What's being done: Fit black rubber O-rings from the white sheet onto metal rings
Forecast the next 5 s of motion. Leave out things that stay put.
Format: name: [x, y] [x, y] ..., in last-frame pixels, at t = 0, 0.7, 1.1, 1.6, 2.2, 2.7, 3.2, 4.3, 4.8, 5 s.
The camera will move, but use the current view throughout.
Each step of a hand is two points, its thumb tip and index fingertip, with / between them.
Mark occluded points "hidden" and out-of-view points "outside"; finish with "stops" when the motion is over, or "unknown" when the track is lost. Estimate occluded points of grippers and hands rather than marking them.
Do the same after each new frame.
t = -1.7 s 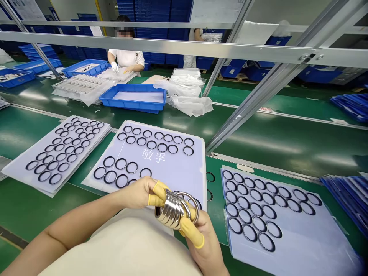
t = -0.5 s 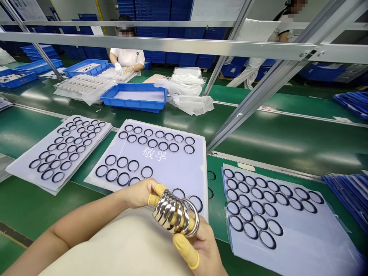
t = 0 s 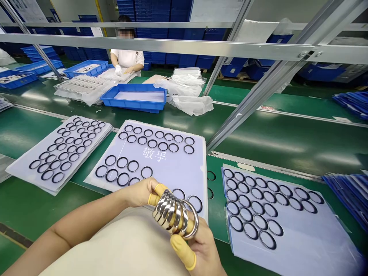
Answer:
stack of shiny metal rings: [175, 215] [174, 214] [173, 214] [170, 212] [170, 216] [172, 213] [174, 208] stops
left hand: [168, 207]/[164, 210] [169, 213]/[167, 206] [167, 207]/[166, 209] [165, 203]/[165, 209] [161, 207]/[161, 216] [160, 201]/[165, 218] [167, 202]/[164, 209] stops
right hand: [171, 235]/[171, 243] [167, 232]/[161, 231] [167, 231]/[159, 230] [164, 230]/[156, 226] unknown

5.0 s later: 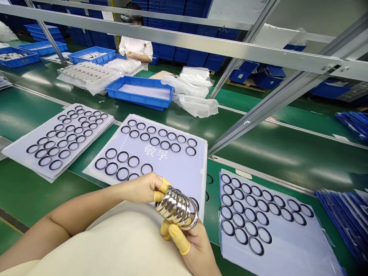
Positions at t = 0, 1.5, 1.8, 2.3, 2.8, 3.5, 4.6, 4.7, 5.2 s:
stack of shiny metal rings: [177, 209] [186, 212] [187, 211] [186, 207] [189, 204] [182, 193] [180, 200] [181, 206] [188, 213]
left hand: [171, 201]/[164, 208] [141, 249]/[155, 240] [147, 242]/[158, 231] [165, 213]/[165, 223] [179, 195]/[177, 214] [179, 203]/[171, 204] [176, 199]/[171, 205] [174, 200]/[171, 210] [166, 204]/[165, 214]
right hand: [170, 223]/[166, 241] [162, 239]/[159, 198] [168, 244]/[170, 189] [172, 225]/[175, 183] [176, 214]/[163, 199] [192, 216]/[178, 193] [181, 231]/[169, 229] [177, 244]/[161, 236] [171, 255]/[162, 217]

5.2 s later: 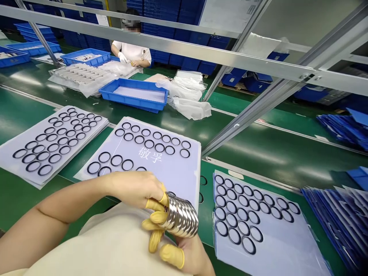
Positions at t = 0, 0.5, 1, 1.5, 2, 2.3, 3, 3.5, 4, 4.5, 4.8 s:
stack of shiny metal rings: [179, 217] [178, 222] [178, 221] [182, 221] [181, 221] [182, 219] [180, 221] [177, 226] [175, 226] [172, 221] [171, 220]
left hand: [159, 208]/[158, 218] [144, 239]/[164, 237] [142, 241]/[168, 239] [144, 251]/[151, 251] [164, 239]/[155, 243] [162, 237]/[165, 245] [165, 222]/[167, 238] [172, 229]/[169, 225] [170, 234]/[165, 222] [170, 216]/[167, 222] [167, 213]/[164, 221]
right hand: [162, 261]/[153, 221] [164, 268]/[152, 223] [164, 263]/[153, 219] [163, 263]/[152, 206] [165, 265]/[169, 187] [174, 269]/[164, 196] [171, 262]/[171, 190] [160, 253]/[174, 194] [158, 243]/[178, 190] [156, 245]/[171, 187] [159, 241]/[173, 185]

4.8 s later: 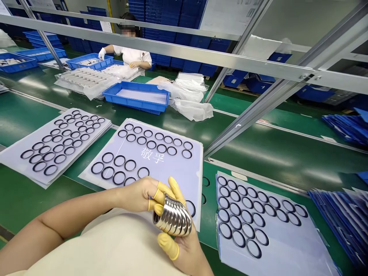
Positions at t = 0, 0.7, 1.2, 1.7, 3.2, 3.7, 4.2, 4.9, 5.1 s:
stack of shiny metal rings: [173, 217] [171, 214] [171, 215] [171, 215] hidden [197, 216] [198, 212] [159, 176] [173, 176]
left hand: [169, 210]/[167, 218] [168, 204]/[165, 214] [169, 205]/[167, 215] [163, 200]/[163, 214] unknown
right hand: [161, 237]/[175, 184] [163, 243]/[145, 221] [164, 245]/[146, 223] [170, 239]/[153, 231] [279, 233]/[283, 233] [290, 229]/[282, 232] [196, 225]/[192, 222] [155, 179]/[161, 187] [163, 177]/[167, 186]

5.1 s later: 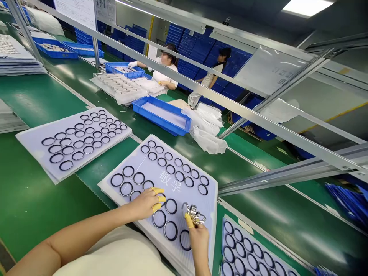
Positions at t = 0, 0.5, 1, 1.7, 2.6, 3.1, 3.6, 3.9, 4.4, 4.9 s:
stack of shiny metal rings: [194, 214] [207, 231] [205, 232] [162, 178] [156, 168] hidden hidden hidden hidden hidden
single metal ring with dark rim: [145, 149] [145, 149] [145, 149] [145, 149] [145, 149] [145, 149] [145, 149] [138, 144] [135, 184] [140, 204]
single metal ring with dark rim: [152, 156] [152, 156] [152, 156] [152, 156] [152, 156] [152, 156] [152, 156] [152, 154] [146, 188] [153, 209]
left hand: [159, 205]/[166, 203] [172, 216]/[173, 215] [180, 223]/[184, 220] [129, 184]/[134, 178] [135, 167]/[137, 165] [143, 172]/[143, 172] [148, 152]/[148, 149] [138, 145]/[141, 143] [134, 178]/[132, 187] [141, 198]/[138, 207]
right hand: [185, 213]/[184, 222] [214, 227]/[201, 228] [201, 234]/[204, 249] [157, 183]/[158, 188] [156, 172]/[157, 170] [161, 182]/[157, 177] [155, 163]/[156, 160] [149, 154]/[151, 153] [154, 187]/[150, 192] [162, 210]/[157, 213]

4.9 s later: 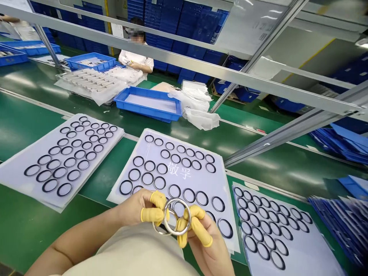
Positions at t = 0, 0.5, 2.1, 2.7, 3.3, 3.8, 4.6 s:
single metal ring with dark rim: [163, 221] [172, 218] hidden [234, 245] [245, 258] [250, 266] [238, 251]
single metal ring with dark rim: [177, 216] [202, 216] hidden [229, 242] [238, 253] [241, 260] [231, 247]
single metal ring with dark rim: [166, 154] [166, 154] [165, 154] [219, 229] [226, 249] [226, 256] [206, 247]
left hand: [164, 215]/[161, 223] [160, 204]/[168, 201] [171, 159]/[170, 155] [224, 209]/[216, 202] [240, 233]/[230, 219] [236, 242]/[238, 238] [208, 231]/[211, 236]
right hand: [189, 218]/[184, 220] [217, 218]/[211, 223] unknown

